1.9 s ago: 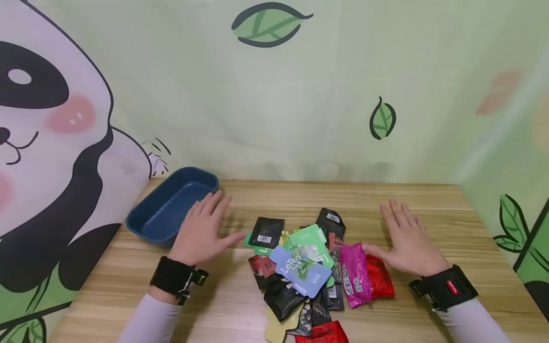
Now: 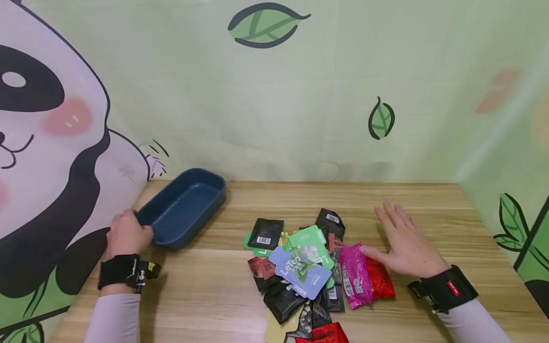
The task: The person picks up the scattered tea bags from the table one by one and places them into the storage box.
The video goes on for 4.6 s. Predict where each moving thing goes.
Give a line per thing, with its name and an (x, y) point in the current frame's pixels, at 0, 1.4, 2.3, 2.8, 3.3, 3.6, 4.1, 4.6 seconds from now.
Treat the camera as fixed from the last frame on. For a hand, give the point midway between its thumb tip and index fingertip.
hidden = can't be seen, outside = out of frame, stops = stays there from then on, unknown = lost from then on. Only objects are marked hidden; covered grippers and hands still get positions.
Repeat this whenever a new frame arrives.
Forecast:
dark blue storage box: (182, 208) (245, 214) (278, 224) stops
magenta tea packet: (356, 274) (367, 272) (314, 208) (289, 213) (287, 219) stops
light green LeTea pouch: (311, 246) (311, 246) (311, 246) (311, 246) (311, 246) (311, 246) (349, 277) (357, 265)
left hand: (149, 215) (216, 222) (250, 225) stops
right hand: (358, 223) (348, 254) (305, 197) (284, 198) (307, 210) (323, 236) (336, 260) (348, 248)

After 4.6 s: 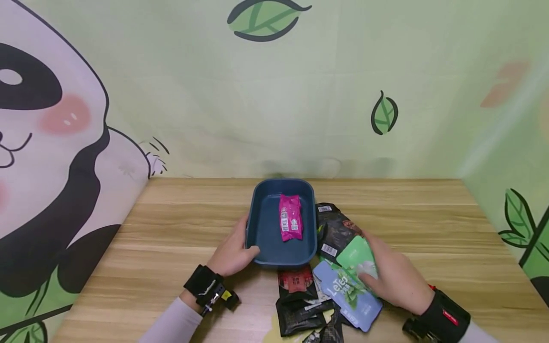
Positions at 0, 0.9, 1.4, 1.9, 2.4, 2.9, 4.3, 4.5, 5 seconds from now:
light green LeTea pouch: (359, 262) (346, 223) (293, 211) (276, 241) stops
light blue LeTea pouch: (348, 294) (348, 294) (348, 294) (348, 294) (348, 294) (340, 280) (342, 257) (332, 243) (286, 227)
right hand: (351, 246) (331, 208) (287, 204) (283, 210) (308, 233) (328, 263) (336, 251) (328, 238) (288, 221)

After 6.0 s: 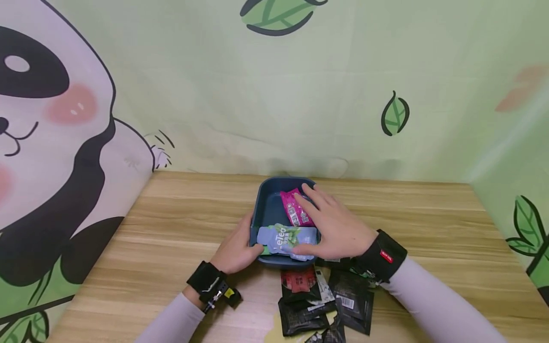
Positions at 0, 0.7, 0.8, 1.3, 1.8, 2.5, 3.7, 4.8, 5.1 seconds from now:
green and yellow LeTea pouch: hidden (356, 260) (357, 261) (363, 257) (367, 246) (340, 205) (287, 237) stops
right hand: (290, 219) (329, 242) (333, 244) (345, 241) (353, 231) (340, 204) (294, 222) (337, 273) (334, 279)

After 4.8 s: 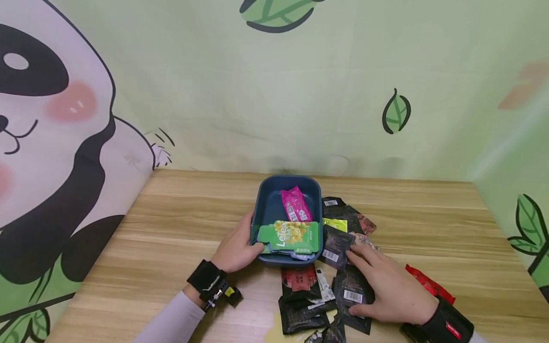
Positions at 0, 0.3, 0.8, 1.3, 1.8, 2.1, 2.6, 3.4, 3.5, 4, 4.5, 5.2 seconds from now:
black tea sachet with barcode: (354, 289) (353, 289) (351, 283) (339, 252) (301, 232) (294, 228) (286, 228) stops
right hand: (337, 272) (334, 278) (340, 271) (327, 243) (294, 227) (288, 223) (283, 224) (322, 210) (324, 207) (332, 203) (340, 205) (342, 217)

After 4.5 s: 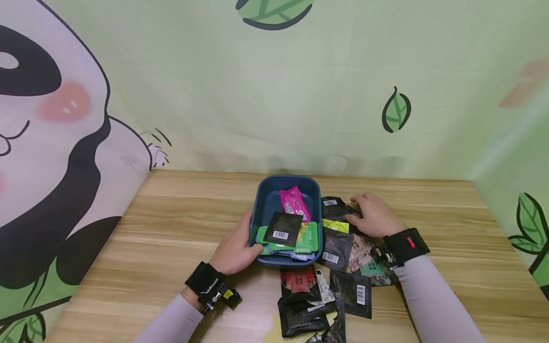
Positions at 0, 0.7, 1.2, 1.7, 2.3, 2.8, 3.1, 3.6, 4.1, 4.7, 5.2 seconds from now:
black and pink patterned tea sachet: (361, 252) (361, 252) (361, 252) (365, 250) (375, 240) (359, 212) (328, 214) (296, 233) (288, 248) stops
black tea sachet with barcode: hidden hidden hidden (366, 221) (366, 221) (366, 221) (366, 221) (366, 221) (366, 221) (359, 215) (356, 213)
right hand: (340, 205) (342, 216) (348, 212) (347, 219) (362, 212) (352, 193) (325, 195) (297, 212) (315, 198) (346, 200) (346, 210)

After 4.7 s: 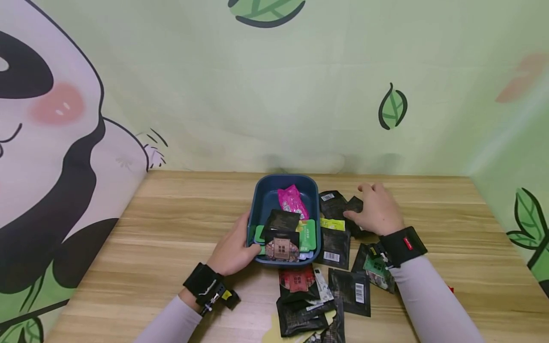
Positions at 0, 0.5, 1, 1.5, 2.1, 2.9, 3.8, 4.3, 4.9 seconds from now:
black tea sachet with barcode: (355, 213) (353, 211) (351, 209) (318, 208) (287, 223) (283, 223) (289, 223) stops
left hand: (255, 221) (255, 221) (255, 221) (258, 223) (257, 228) stops
right hand: (343, 199) (344, 209) (344, 201) (308, 202) (278, 215) (286, 233) (307, 329) unknown

